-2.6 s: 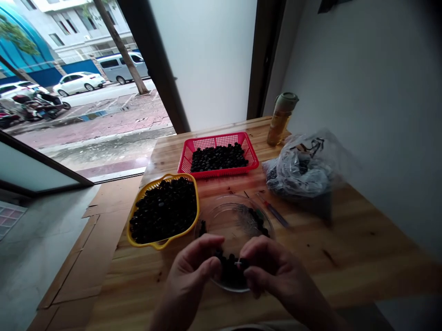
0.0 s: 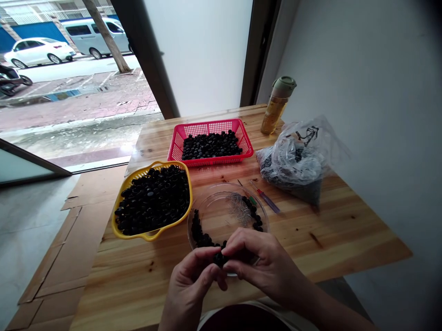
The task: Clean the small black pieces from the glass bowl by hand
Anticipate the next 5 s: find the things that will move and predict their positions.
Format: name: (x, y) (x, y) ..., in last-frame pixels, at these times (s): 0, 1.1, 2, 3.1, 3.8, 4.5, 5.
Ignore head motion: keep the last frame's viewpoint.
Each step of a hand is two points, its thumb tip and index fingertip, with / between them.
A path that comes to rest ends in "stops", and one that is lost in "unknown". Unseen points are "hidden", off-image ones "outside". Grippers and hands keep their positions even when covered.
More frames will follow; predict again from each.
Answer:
small round black piece: (222, 259) (218, 265) (219, 283) (215, 273) (215, 272) (214, 137) hidden
left hand: (218, 263)/(219, 252) (214, 269)/(215, 258) (217, 288)/(221, 278) (212, 281)/(214, 269) (209, 275)/(213, 264) (159, 235)/(164, 226) (178, 243)/(187, 235)
right hand: (223, 265)/(224, 262) (223, 275)/(214, 265) (222, 296)/(227, 277) (218, 281)/(213, 272) (218, 281)/(212, 271) (213, 150)/(208, 149) (208, 214)/(205, 216)

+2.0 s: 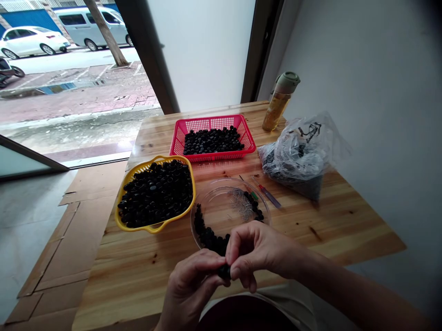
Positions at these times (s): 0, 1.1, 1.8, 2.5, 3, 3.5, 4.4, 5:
small round black piece: (225, 271) (221, 263) (221, 262) (217, 132) hidden hidden hidden hidden
left hand: (223, 276)/(227, 267) (217, 270)/(219, 259) (215, 265)/(219, 254) (164, 227)/(169, 219) (183, 235)/(192, 227) (191, 234)/(201, 229) (222, 213)/(225, 220) (218, 201)/(225, 201)
right hand: (229, 283)/(232, 266) (224, 270)/(218, 262) (226, 268)/(217, 261) (216, 144)/(211, 144) (210, 208)/(207, 210) (214, 209)/(212, 212) (260, 221)/(257, 217) (265, 215)/(261, 213)

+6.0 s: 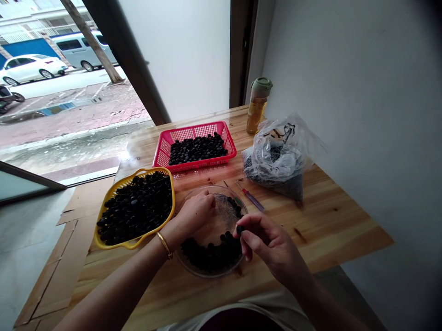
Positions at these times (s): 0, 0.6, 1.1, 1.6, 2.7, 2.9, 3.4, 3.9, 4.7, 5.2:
small round black piece: (240, 230) (236, 229) (238, 230) (226, 234) (216, 248) (213, 250) (221, 245) (218, 247) (215, 245) (204, 255)
small oval black piece: hidden hidden hidden hidden hidden hidden hidden (164, 223) (203, 251) (192, 255)
left hand: (219, 206)/(217, 203) (212, 200)/(213, 197) (209, 209)/(211, 214) (214, 228)/(215, 227) (208, 250)/(209, 252) (206, 254)/(209, 262) (158, 214)/(166, 210) (162, 225)/(171, 221) (203, 255)/(212, 239) (191, 257)/(192, 248)
right hand: (241, 232)/(237, 229) (236, 231)/(234, 228) (240, 230)/(237, 228) (226, 239)/(225, 233) (215, 254)/(215, 247) (211, 258)/(212, 252) (217, 246)/(219, 244) (215, 246)/(217, 246) (216, 250)/(216, 244) (205, 259)/(202, 258)

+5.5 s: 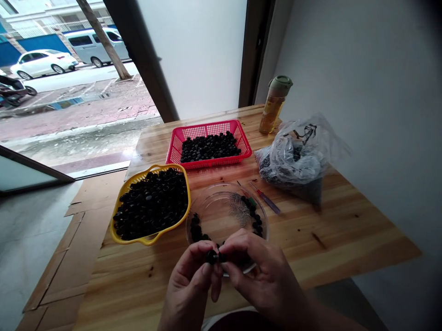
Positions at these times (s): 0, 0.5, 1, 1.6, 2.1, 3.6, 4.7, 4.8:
small round black piece: (222, 257) (217, 261) (216, 260) (214, 259) (213, 264) (216, 284) (216, 275) (218, 274)
left hand: (210, 259)/(212, 249) (212, 262)/(212, 252) (211, 265)/(211, 250) (210, 263)/(211, 251) (209, 267)/(210, 257) (210, 288)/(217, 278) (208, 278)/(215, 267) (210, 277)/(216, 269)
right hand: (226, 263)/(221, 258) (220, 267)/(215, 263) (220, 265)/(213, 262) (218, 264)/(212, 261) (218, 270)/(207, 269) (216, 294)/(215, 287) (218, 278)/(209, 284) (221, 277)/(213, 280)

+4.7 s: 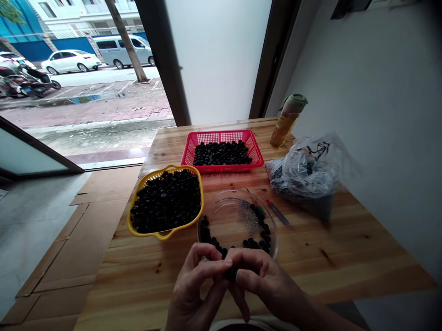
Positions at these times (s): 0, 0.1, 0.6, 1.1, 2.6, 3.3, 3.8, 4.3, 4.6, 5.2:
small round black piece: (231, 274) (233, 273) (248, 174) hidden hidden hidden hidden hidden hidden hidden
small round black piece: hidden hidden hidden hidden (281, 230) (262, 241) (248, 246) (245, 249) (247, 253) (247, 255)
left hand: (222, 277)/(231, 266) (223, 276)/(233, 267) (201, 256)/(204, 234) (205, 254)/(216, 250) (237, 214)/(241, 218) (247, 228)/(241, 228) (242, 243)/(242, 245) (238, 252)/(240, 254) (241, 256)/(245, 256) (240, 260)/(243, 260)
right hand: (235, 276)/(223, 282) (238, 275)/(226, 279) (242, 179)/(238, 176) (241, 230)/(240, 229) (283, 233)/(273, 225) (257, 251)/(260, 244) (243, 253)/(249, 247) (245, 257)/(243, 248) (249, 259)/(245, 251) (247, 263)/(247, 255)

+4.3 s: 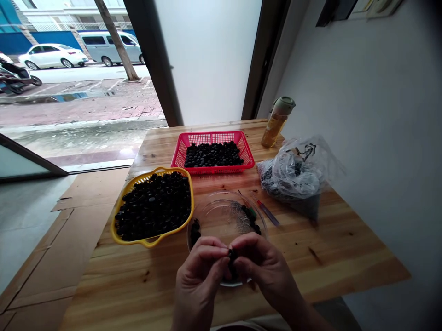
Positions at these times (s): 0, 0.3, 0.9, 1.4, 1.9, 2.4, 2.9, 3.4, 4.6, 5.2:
small round black piece: (234, 255) (236, 258) (235, 261) (237, 264) (239, 264) (248, 262) (245, 260) (246, 253) (228, 258) (224, 259)
small oval black piece: hidden hidden hidden hidden hidden hidden (183, 208) (224, 251) (215, 256) (210, 260)
left hand: (226, 258)/(229, 260) (230, 262)/(234, 262) (229, 266)/(232, 266) (230, 268)/(235, 271) (232, 272)/(232, 252) (184, 201)/(191, 199) (184, 212)/(185, 204) (229, 253)/(231, 242) (214, 259)/(216, 249) (208, 262)/(208, 251)
right hand: (234, 263)/(233, 253) (238, 265)/(234, 256) (236, 269)/(236, 260) (238, 272)/(237, 256) (242, 269)/(240, 258) (248, 265)/(243, 258) (246, 263)/(242, 257) (249, 255)/(243, 246) (230, 261)/(228, 255) (225, 264)/(217, 255)

